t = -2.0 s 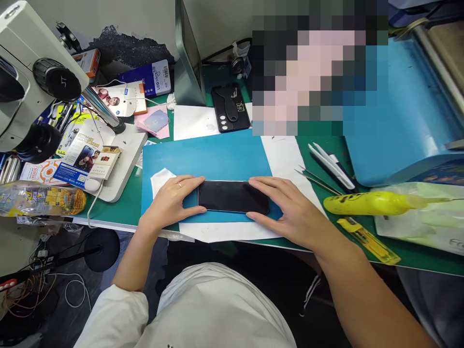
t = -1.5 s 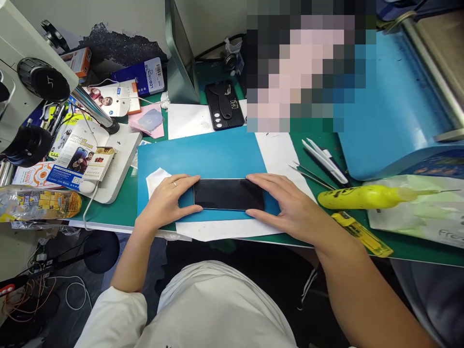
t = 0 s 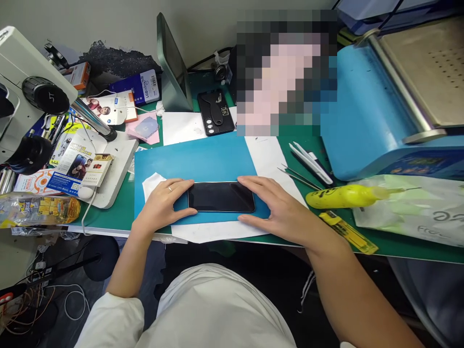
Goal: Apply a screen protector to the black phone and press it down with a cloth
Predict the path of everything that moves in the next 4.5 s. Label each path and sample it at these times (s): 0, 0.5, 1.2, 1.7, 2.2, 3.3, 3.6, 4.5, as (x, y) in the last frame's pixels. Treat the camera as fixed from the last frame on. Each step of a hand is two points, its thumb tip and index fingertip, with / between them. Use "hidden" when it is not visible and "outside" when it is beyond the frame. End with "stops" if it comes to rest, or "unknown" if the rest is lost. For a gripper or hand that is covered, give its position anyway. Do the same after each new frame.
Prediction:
right hand: (239, 214)/(234, 179) (239, 208)/(234, 178) (235, 207)/(230, 178) (261, 144)/(255, 120) (281, 88)/(285, 58) (272, 92)/(277, 45) (273, 103)/(273, 71) (266, 115)/(261, 97)

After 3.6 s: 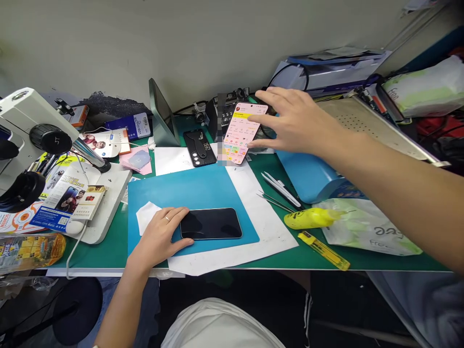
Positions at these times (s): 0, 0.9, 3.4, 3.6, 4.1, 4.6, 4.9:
right hand: (246, 145)/(243, 124) (243, 154)/(237, 141) (249, 165)/(229, 163) (250, 164)/(229, 162) (251, 164)/(230, 162) stops

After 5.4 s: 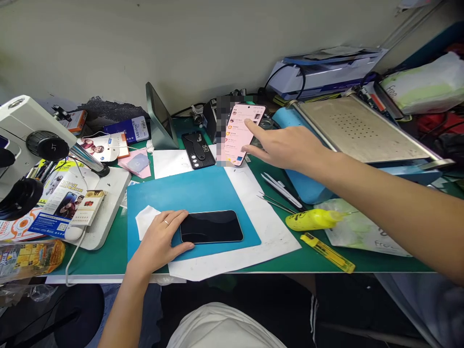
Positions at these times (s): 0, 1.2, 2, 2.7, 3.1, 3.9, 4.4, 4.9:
right hand: (245, 148)/(246, 122) (248, 149)/(245, 128) (248, 167)/(237, 160) (242, 173)/(229, 169) (244, 171)/(231, 167) (238, 169)/(222, 158) stops

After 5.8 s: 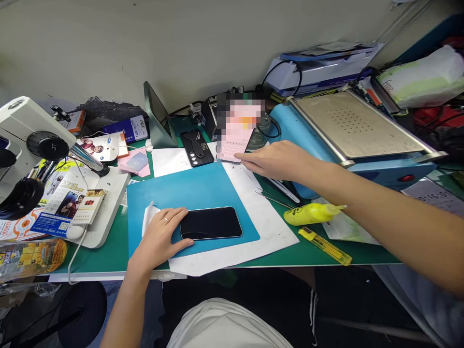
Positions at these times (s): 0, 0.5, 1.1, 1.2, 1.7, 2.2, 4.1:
left hand: (192, 240)/(191, 210) (192, 240)/(191, 210) (192, 240)/(192, 210) (192, 240)/(192, 210) (192, 240)/(191, 210) (192, 240)/(192, 209) (155, 221)/(149, 208)
right hand: (245, 163)/(236, 155) (242, 159)/(232, 153) (235, 154)/(225, 144) (236, 155)/(225, 146) (238, 158)/(226, 150) (246, 160)/(233, 152) (267, 251)/(244, 236)

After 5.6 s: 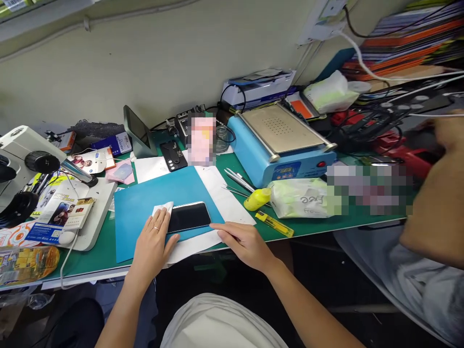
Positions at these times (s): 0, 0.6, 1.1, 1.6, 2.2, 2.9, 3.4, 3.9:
white wiping cloth: (162, 212) (162, 220) (161, 216) (181, 217) (201, 209) (193, 205) (165, 211) (162, 214)
left hand: (179, 236)/(174, 212) (186, 242)/(172, 218) (182, 242)/(171, 219) (210, 247)/(194, 218) (231, 237)/(213, 210) (224, 233)/(202, 204) (187, 234)/(174, 211) (184, 238)/(171, 215)

